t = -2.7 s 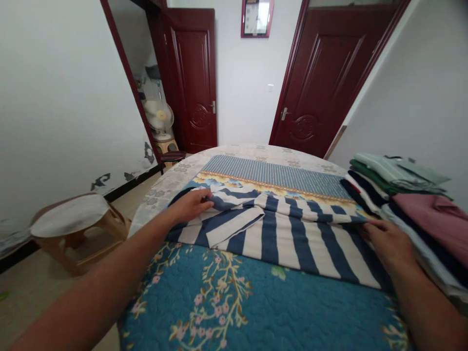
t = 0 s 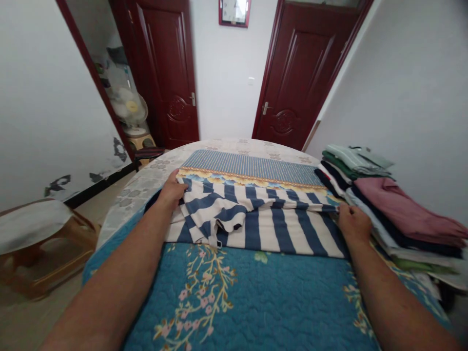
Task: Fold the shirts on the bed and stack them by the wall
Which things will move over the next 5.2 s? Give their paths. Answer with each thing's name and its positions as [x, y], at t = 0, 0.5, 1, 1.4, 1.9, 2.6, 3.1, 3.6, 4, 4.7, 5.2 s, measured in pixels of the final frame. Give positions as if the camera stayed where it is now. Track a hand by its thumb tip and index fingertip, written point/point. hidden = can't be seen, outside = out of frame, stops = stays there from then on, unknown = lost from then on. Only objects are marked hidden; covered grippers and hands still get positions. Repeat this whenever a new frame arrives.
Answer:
navy and white striped shirt: [252, 217] [244, 216] [244, 217] [242, 216] [240, 218] [253, 219] [255, 219] [253, 222] [247, 216] stops
left hand: [191, 188]/[180, 169] [190, 185]/[184, 172] [192, 186]/[189, 169] [191, 188]/[191, 173] [187, 192]/[185, 175] [185, 188]/[182, 174] [189, 184]/[192, 177] [212, 202]/[211, 190] [213, 203]/[205, 187] [212, 202]/[208, 195] [206, 214]/[211, 212]
right hand: [341, 205]/[338, 210] [344, 206]/[338, 207] [323, 196]/[323, 201] [323, 191]/[322, 190] unknown

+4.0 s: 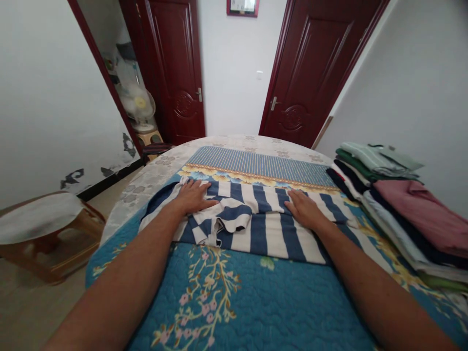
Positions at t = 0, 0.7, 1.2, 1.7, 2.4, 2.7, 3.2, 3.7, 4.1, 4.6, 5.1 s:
navy and white striped shirt: [252, 216] [253, 217] [255, 215] [256, 215] [259, 216] [258, 215] [260, 215] [261, 214] [264, 216] [266, 217] [262, 220]
left hand: [217, 202]/[210, 184] [216, 201]/[212, 193] [209, 214]/[215, 212] [215, 214]/[219, 215] [205, 218]/[205, 220] [196, 215]/[208, 207] [193, 196]/[188, 188] [181, 200]/[188, 189] [190, 242]/[207, 235] [197, 238]/[205, 238] [202, 184]/[202, 191]
right hand: [288, 200]/[287, 190] [337, 205]/[339, 204] [245, 223]/[246, 216] [241, 225]/[236, 219] [251, 223]/[243, 221] [258, 224]/[250, 219] [254, 228]/[243, 223] [256, 226]/[247, 225] [257, 227]/[250, 224] [260, 228]/[248, 222] [257, 200]/[255, 200]

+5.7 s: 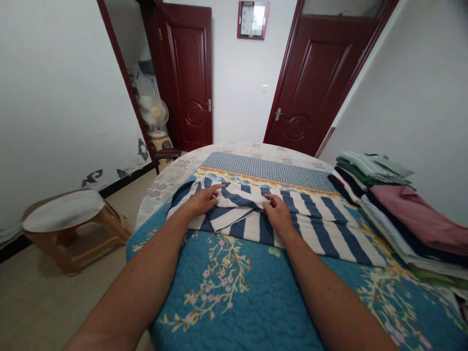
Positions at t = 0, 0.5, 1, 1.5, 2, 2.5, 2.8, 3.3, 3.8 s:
navy and white striped shirt: [268, 215] [268, 215] [265, 215] [265, 212] [260, 212] [256, 208] [256, 210] [249, 210] [246, 209]
left hand: [218, 201]/[225, 186] [215, 204]/[218, 192] [221, 191]/[226, 188] [234, 204]/[234, 197] [235, 190]/[229, 183] [235, 187]/[227, 180] [236, 188]/[227, 180] [236, 188]/[227, 180] [235, 187]/[224, 179]
right hand: [265, 202]/[264, 196] [266, 205]/[263, 197] [270, 204]/[264, 193] [244, 215]/[244, 203] [243, 215]/[245, 200] [264, 206]/[272, 198] [298, 212]/[303, 204] [331, 212]/[339, 209] [250, 194]/[253, 190]

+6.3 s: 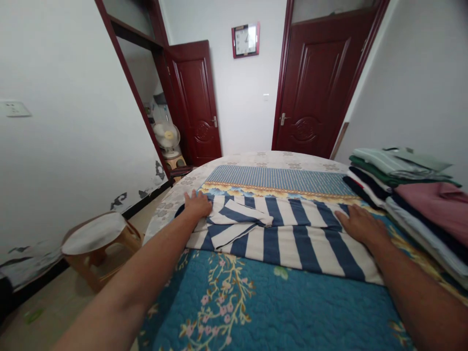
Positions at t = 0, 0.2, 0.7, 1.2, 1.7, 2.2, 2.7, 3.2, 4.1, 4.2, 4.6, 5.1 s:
navy and white striped shirt: [271, 227] [273, 227] [255, 223] [251, 223] [250, 222] [251, 222] [251, 221] [251, 221] [234, 222] stops
left hand: [210, 202]/[208, 197] [232, 197]/[228, 192] [253, 218]/[246, 205] stops

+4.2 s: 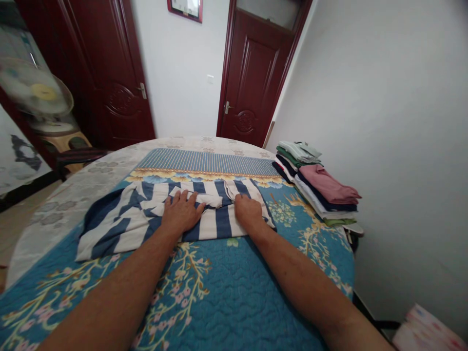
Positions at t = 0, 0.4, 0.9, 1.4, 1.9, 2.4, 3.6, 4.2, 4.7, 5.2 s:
left hand: [204, 203]/[196, 193] [203, 203]/[196, 193] [204, 204]/[196, 193] [216, 211]/[220, 195] [236, 231]/[242, 223] [234, 222]/[236, 224] [237, 225]/[233, 204] [237, 224]/[234, 205] [234, 230]/[236, 217] [222, 227]/[221, 231]
right hand: [241, 201]/[239, 201] [234, 200]/[235, 200] [234, 199]/[235, 201] [237, 200]/[234, 205] [243, 206]/[244, 196] [246, 203]/[246, 194] [239, 185]/[243, 181] [253, 211]/[257, 200] [254, 225]/[259, 210] unknown

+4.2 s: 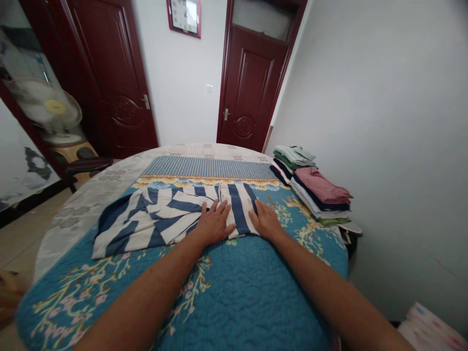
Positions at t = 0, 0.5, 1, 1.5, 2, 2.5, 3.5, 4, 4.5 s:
navy and white striped shirt: [183, 214] [185, 213] [183, 215] [188, 215] [206, 213] [240, 211] [218, 210] stops
left hand: [236, 225]/[233, 207] [233, 230]/[235, 218] [222, 227]/[221, 231] [209, 212]/[206, 216] [203, 209]/[201, 212] [202, 206]/[202, 209] [203, 208]/[202, 211] [208, 211]/[207, 213] [227, 233]/[238, 226]
right hand: [251, 213]/[255, 202] [252, 226]/[257, 212] unknown

